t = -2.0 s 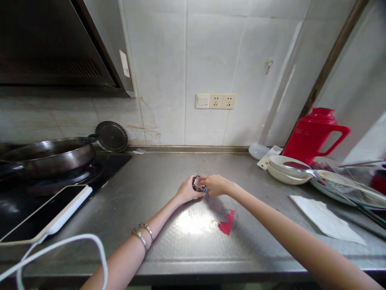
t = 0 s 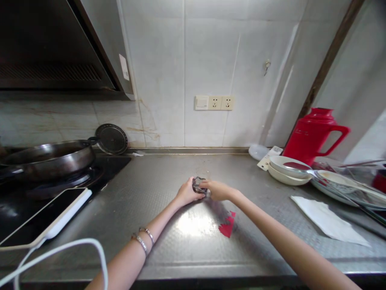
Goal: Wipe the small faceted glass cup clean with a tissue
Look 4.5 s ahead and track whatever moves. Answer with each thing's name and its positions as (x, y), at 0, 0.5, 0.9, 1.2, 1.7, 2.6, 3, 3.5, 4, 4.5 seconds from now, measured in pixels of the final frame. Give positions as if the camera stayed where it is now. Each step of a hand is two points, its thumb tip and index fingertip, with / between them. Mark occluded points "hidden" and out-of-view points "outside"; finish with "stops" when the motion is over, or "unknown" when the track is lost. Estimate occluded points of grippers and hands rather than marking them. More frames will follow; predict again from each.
left hand: (204, 196)/(198, 181) (204, 196)/(197, 180) (204, 196)/(198, 181) (204, 196)/(197, 181) (202, 196)/(197, 181) (206, 196)/(198, 180) (205, 196)/(197, 179) (205, 195)/(198, 179) (206, 195)/(196, 176) (189, 173)/(191, 171)
right hand: (211, 193)/(199, 192) (207, 192)/(197, 187) (207, 195)/(197, 193) (206, 195)/(197, 188) (204, 196)/(197, 193) (202, 194)/(200, 193) (205, 195)/(201, 193) (207, 194)/(203, 192) (203, 194)/(204, 192) (204, 192)/(202, 191)

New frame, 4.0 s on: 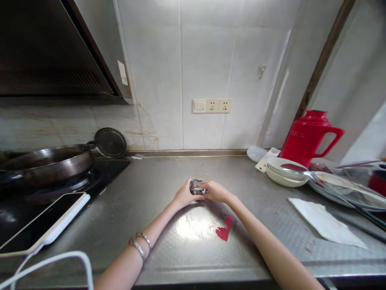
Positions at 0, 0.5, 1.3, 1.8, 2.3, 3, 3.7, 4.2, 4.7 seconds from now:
small faceted glass cup: (197, 188) (194, 187) (192, 181) stops
left hand: (203, 198)/(194, 179) (186, 176)/(189, 174) (192, 168)/(196, 174) (190, 169)/(195, 172) (189, 170)/(194, 174) (186, 171)/(193, 172) (190, 175)/(196, 180) (189, 174)/(195, 176) (185, 173)/(193, 176)
right hand: (201, 197)/(201, 195) (201, 195)/(200, 194) (201, 184)/(201, 184) (204, 183)/(197, 182) (199, 193)/(193, 188) (192, 189)/(192, 189) (200, 191)/(200, 192) (204, 193)/(196, 189) (193, 193)/(189, 189)

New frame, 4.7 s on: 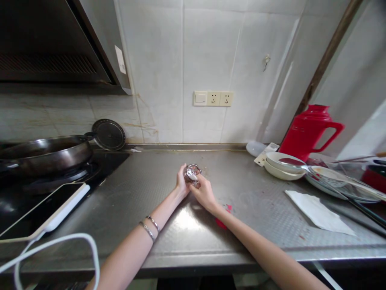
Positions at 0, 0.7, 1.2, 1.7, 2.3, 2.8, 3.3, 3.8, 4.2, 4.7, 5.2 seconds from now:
right hand: (193, 184)/(189, 181) (201, 185)/(199, 187) (207, 179)/(204, 180) (203, 184)/(199, 183) (193, 183)/(193, 178) (207, 181)/(200, 183) (205, 181)/(201, 182) (191, 186)/(190, 184) (199, 184)/(194, 179) (207, 177)/(203, 178) (200, 189)/(191, 181)

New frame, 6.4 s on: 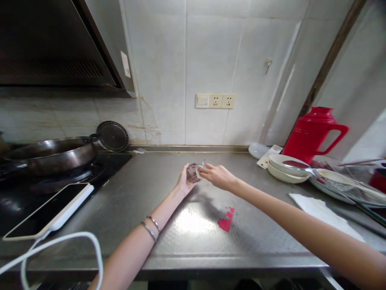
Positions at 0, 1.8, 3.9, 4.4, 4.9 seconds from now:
small wad of white tissue: (198, 172) (194, 178) (193, 173) (202, 167) (211, 162)
right hand: (207, 177)/(203, 179) (200, 188)/(192, 183) (194, 182)/(193, 183) (204, 166)/(203, 167) (212, 161)/(211, 164)

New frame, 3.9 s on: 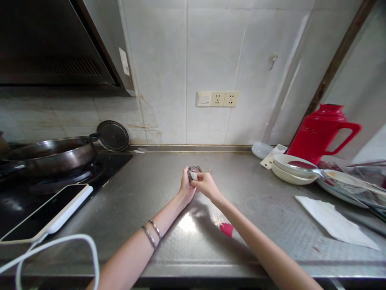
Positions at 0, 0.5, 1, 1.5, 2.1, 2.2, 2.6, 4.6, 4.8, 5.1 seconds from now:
small wad of white tissue: (194, 175) (203, 168) (213, 163) (202, 172) (198, 171) (198, 171) (200, 170) (193, 176) (194, 175) (194, 172)
right hand: (194, 184)/(194, 185) (205, 167)/(204, 169) (213, 162)/(212, 165) (199, 173)/(197, 171) (201, 173)/(197, 174) (201, 172)/(198, 173) (202, 171)/(199, 171) (194, 186)/(185, 181) (194, 184)/(185, 179) (199, 180)/(190, 174)

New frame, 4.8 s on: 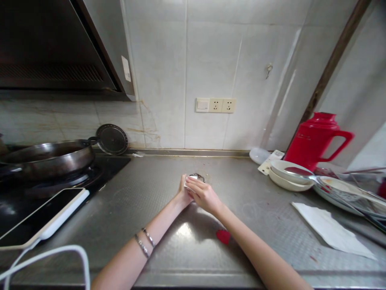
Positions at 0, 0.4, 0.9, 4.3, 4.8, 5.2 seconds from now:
small faceted glass cup: (196, 180) (195, 187) (197, 186) (199, 186) (201, 187) (197, 184)
small wad of white tissue: (191, 180) (191, 177) (197, 174) (197, 176) (200, 176) (200, 175)
left hand: (187, 176)/(196, 177) (192, 174)/(203, 180) (190, 174)/(203, 182) (192, 175)/(205, 182) (193, 176)/(206, 183) (187, 176)/(201, 179)
right hand: (191, 190)/(182, 185) (196, 185)/(187, 179) (202, 182)/(194, 178) (201, 180)/(195, 178) (202, 178)/(199, 176) (202, 177)/(199, 176)

